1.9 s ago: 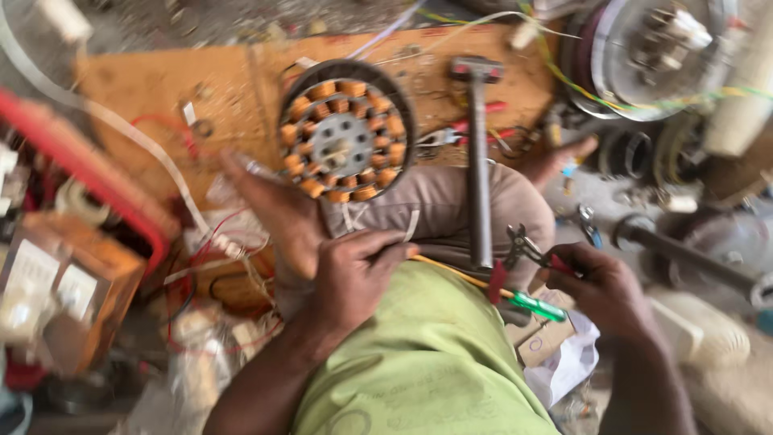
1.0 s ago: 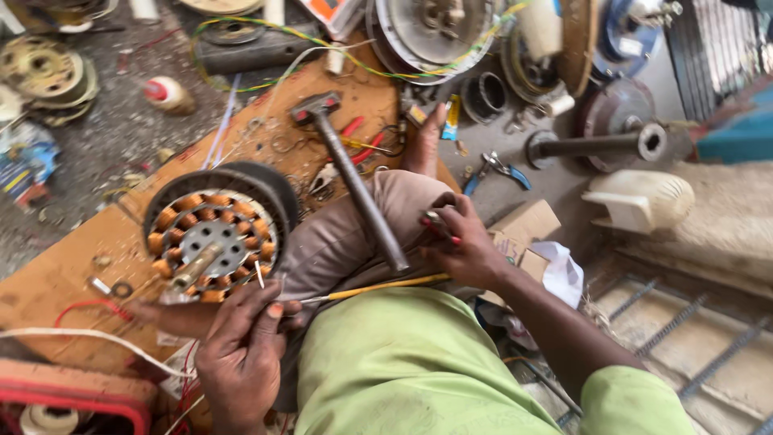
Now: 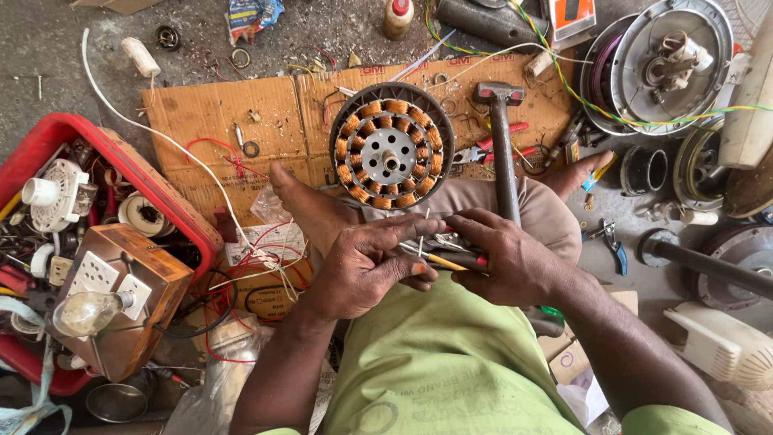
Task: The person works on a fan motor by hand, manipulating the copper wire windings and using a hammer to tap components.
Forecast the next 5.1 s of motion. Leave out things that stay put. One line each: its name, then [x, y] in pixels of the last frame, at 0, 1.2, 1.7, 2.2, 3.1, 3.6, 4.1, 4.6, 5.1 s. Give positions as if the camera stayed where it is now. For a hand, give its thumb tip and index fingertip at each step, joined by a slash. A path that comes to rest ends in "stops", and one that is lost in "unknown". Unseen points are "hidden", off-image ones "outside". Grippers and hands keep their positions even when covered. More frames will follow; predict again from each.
fan stator with copper windings: [389, 155] [389, 155] [389, 155] [389, 155] [396, 150] [402, 158] [414, 165] [414, 159] [414, 155]
red-handled wire cutter: [457, 248] [595, 259] [564, 273] [530, 288] stops
long white insulation sleeve: [420, 244] [425, 259] stops
short white insulation sleeve: [428, 215] hidden hidden [499, 234] [508, 227] [515, 221] hidden hidden hidden
left hand: [419, 262]/[433, 230] [350, 261]/[360, 254] [437, 276]/[418, 258] [407, 201]/[394, 179] [417, 190]/[414, 184] [407, 168]/[402, 146] [336, 140]/[351, 137] [355, 150]/[370, 145] [361, 169]/[361, 157]
right hand: [461, 279]/[446, 218] [534, 288]/[578, 223] [500, 286]/[485, 259] [515, 230]/[506, 224] [524, 223]/[517, 217] [519, 229]/[515, 216] [440, 250]/[499, 122] [403, 217]/[445, 86] [396, 228]/[447, 89]

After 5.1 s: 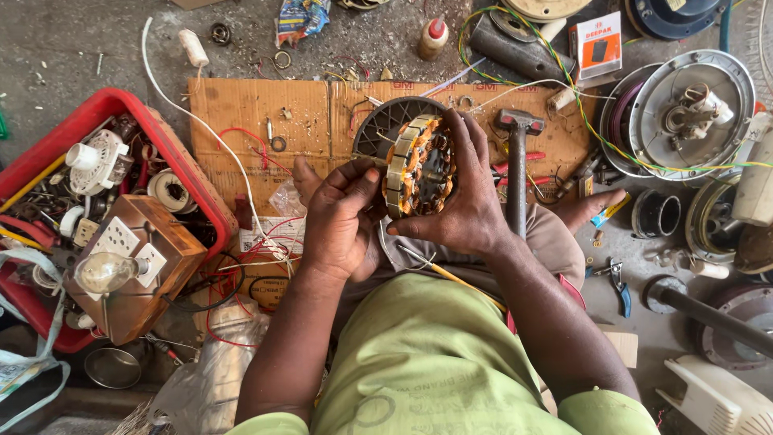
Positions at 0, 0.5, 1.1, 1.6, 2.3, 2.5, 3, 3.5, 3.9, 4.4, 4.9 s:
fan stator with copper windings: [418, 167] [420, 166] [419, 165] [419, 164] [421, 143] stops
short white insulation sleeve: hidden hidden hidden hidden hidden hidden [521, 148] [499, 163] [501, 164] [499, 167] [468, 178]
left hand: [369, 175]/[371, 164] [370, 172]/[370, 160] [373, 171]/[371, 158] [373, 169]/[373, 157] [392, 193]/[386, 178] [435, 218]/[429, 199] [454, 195]/[453, 175] [465, 193]/[467, 176] [467, 194]/[469, 177] [468, 195]/[467, 179] [460, 191]/[456, 169]
right hand: [395, 235]/[458, 112] [424, 188]/[443, 149] [433, 193]/[435, 186] [442, 192]/[441, 188] [449, 227]/[454, 217] [456, 225]/[458, 211] [520, 163]/[535, 128] [516, 163]/[517, 143] [520, 164]/[519, 144] [513, 168]/[519, 147] [483, 185]/[495, 156]

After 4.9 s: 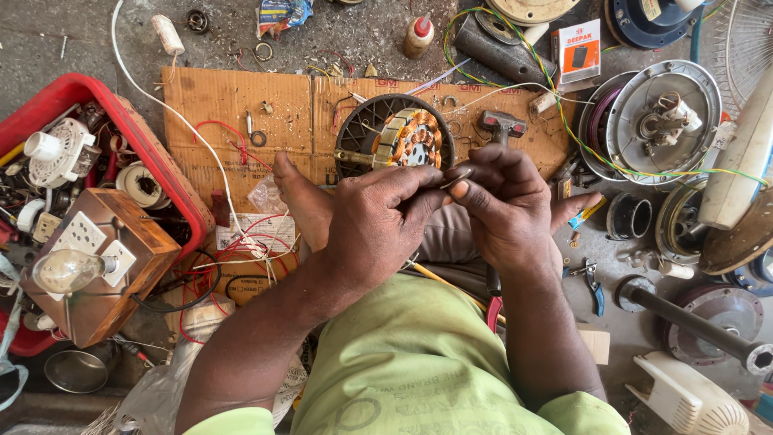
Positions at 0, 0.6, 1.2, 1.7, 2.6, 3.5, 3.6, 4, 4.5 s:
fan stator with copper windings: [408, 145] [408, 145] [408, 145] [406, 148] [384, 155] [368, 157] [365, 156] [364, 156] [349, 157]
short white insulation sleeve: [453, 182] [417, 188] [411, 169] [409, 171] hidden hidden hidden hidden hidden
left hand: [444, 195]/[441, 174] [423, 164]/[422, 147] [399, 159]/[398, 142] [370, 152]/[371, 135] [366, 163]/[369, 147] [364, 154]/[371, 142] [365, 157]/[372, 144] [371, 160]/[373, 143] [355, 158]/[349, 141]
right hand: [467, 189]/[479, 161] [433, 185]/[431, 167] [420, 185]/[423, 172] [418, 183]/[422, 172] [406, 178]/[411, 166] [414, 164]/[412, 162] [414, 165]/[412, 161] [422, 164]/[420, 162] [390, 217]/[385, 133]

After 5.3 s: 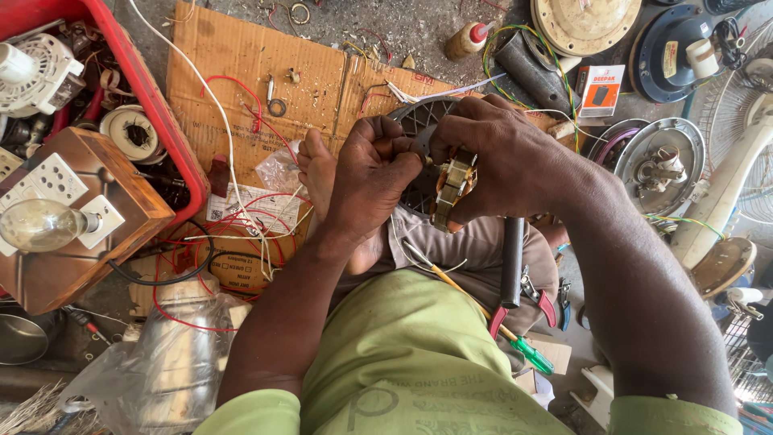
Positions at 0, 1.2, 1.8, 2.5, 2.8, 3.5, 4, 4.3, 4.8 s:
fan stator with copper windings: [455, 184] [456, 189] [453, 190] [460, 177] [482, 183] [456, 172] [455, 171] [453, 165] [447, 165]
round black ribbed motor housing: [435, 155] [435, 155] [435, 155] [435, 155] [435, 155] [436, 162] [439, 161] [445, 162] [448, 164]
left hand: [416, 159]/[401, 133] [415, 160]/[398, 134] [419, 158]/[402, 134] [384, 165]/[381, 151] [407, 168]/[411, 163] [483, 169]/[490, 141] [466, 179]/[472, 152] [460, 180]/[463, 150] [424, 197]/[422, 192]
right hand: [455, 225]/[438, 156] [466, 224]/[434, 162] [465, 211]/[442, 163] [436, 238]/[484, 105] [448, 233]/[506, 119] [463, 217]/[499, 168] [453, 214]/[487, 169] [466, 220]/[486, 186] [470, 204]/[472, 193]

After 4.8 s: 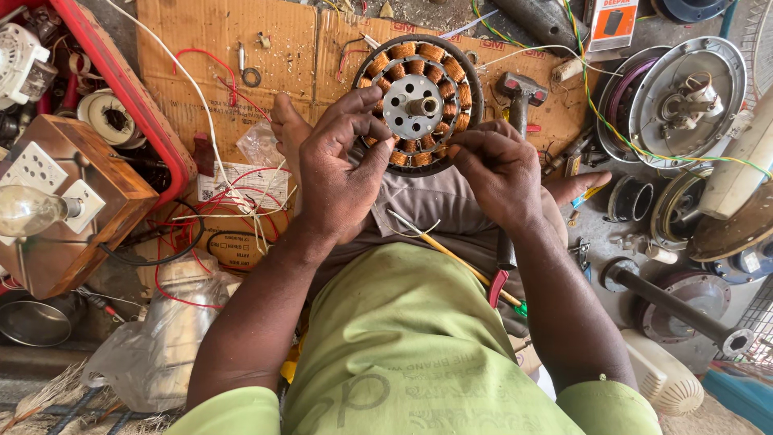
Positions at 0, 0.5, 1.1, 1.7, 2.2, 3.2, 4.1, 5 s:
fan stator with copper windings: [414, 105] [414, 105] [415, 101] [405, 102] [394, 104] [407, 101] stops
round black ribbed motor housing: [417, 105] [417, 105] [416, 102] [405, 101] [394, 104] [408, 103] stops
left hand: [393, 146]/[388, 139] [414, 160]/[415, 151] [446, 153]/[449, 136] [431, 154]/[428, 132] [421, 152]/[419, 133] [434, 153]/[430, 145] [440, 147]/[442, 131] [439, 146]/[438, 132]
right hand: [453, 152]/[454, 140] [458, 159]/[459, 146] [470, 150]/[470, 144] [439, 171]/[430, 144] [414, 168]/[418, 151] [466, 140]/[467, 132] [457, 156]/[455, 143] [452, 151]/[451, 127]

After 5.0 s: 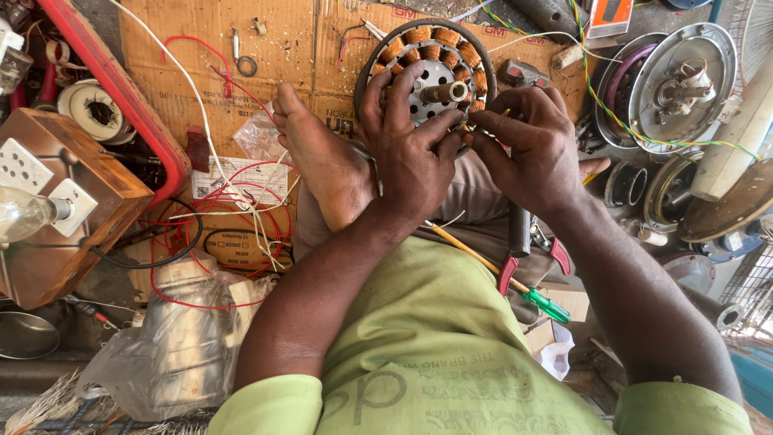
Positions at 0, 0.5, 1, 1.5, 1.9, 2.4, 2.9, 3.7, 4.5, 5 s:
left hand: [459, 134]/[459, 120] [453, 138]/[463, 119] [447, 136]/[458, 117] [455, 139]/[454, 126] [447, 138]/[450, 134] [452, 141]/[453, 132] [449, 136]/[453, 129] [448, 140]/[452, 133] [445, 139]/[457, 122] [443, 141]/[454, 126]
right hand: [472, 139]/[473, 114] [475, 130]/[474, 115] [458, 133]/[467, 113] [469, 134]/[469, 119] [475, 124]/[468, 129] [475, 148]/[469, 121] [498, 123]/[485, 119] [502, 132]/[504, 102] [474, 150]/[478, 113] [494, 137]/[497, 107]

